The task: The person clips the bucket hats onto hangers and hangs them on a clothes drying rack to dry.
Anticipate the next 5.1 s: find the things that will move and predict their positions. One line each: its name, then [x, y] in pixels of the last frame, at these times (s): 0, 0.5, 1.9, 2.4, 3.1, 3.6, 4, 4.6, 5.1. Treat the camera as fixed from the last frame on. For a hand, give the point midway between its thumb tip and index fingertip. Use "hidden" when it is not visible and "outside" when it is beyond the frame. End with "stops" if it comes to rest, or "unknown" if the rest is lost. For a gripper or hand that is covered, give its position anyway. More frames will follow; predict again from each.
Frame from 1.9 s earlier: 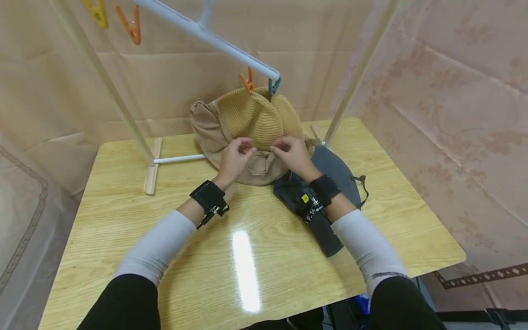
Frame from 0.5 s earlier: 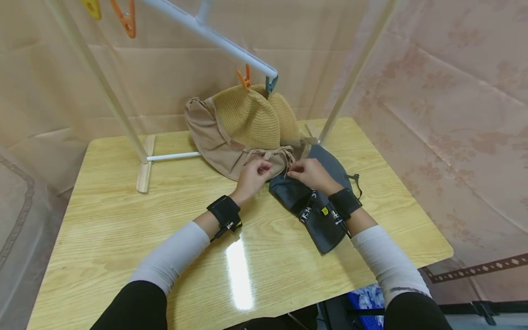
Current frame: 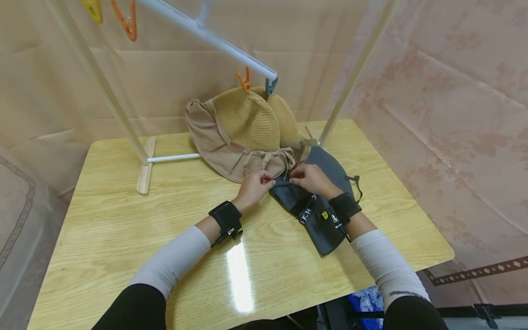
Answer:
left hand: [276, 180] [278, 184] [280, 192] stops
right hand: [290, 178] [292, 181] [291, 189] stops

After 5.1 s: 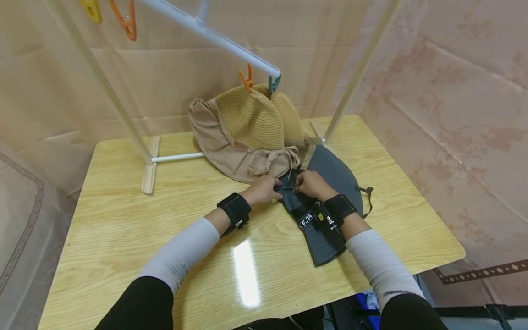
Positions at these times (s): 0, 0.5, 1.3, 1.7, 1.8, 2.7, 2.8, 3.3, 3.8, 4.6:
dark gray bucket hat: [317, 203] [318, 208] [313, 214] [308, 216] [305, 215] [294, 211] [292, 211] [288, 210] [285, 212] [278, 214]
left hand: [284, 191] [286, 189] [287, 182] [288, 177] [287, 176] [283, 167] [283, 166] [280, 163] [275, 165] [276, 167]
right hand: [296, 190] [299, 190] [309, 188] [310, 186] [309, 184] [300, 180] [300, 180] [294, 176] [290, 175] [286, 175]

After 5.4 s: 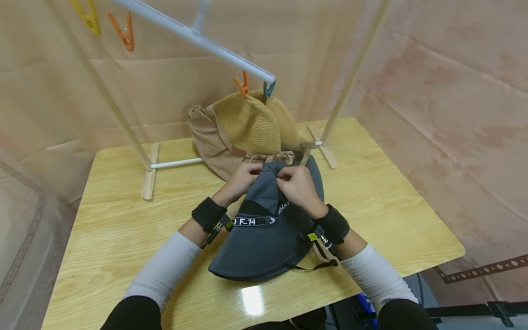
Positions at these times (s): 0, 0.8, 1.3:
dark gray bucket hat: [271, 220] [257, 213] [249, 208]
left hand: [272, 175] [260, 168] [252, 163]
right hand: [279, 180] [271, 173] [265, 170]

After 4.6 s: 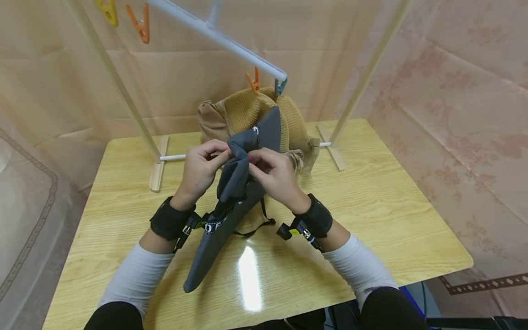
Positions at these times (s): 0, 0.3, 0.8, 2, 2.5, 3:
dark gray bucket hat: [233, 199] [230, 195] [223, 190] [215, 182] [209, 181] [205, 175]
left hand: [236, 152] [231, 150] [223, 145] [205, 140] [196, 135] [186, 131]
right hand: [245, 162] [239, 159] [232, 156] [216, 148] [213, 145] [207, 137]

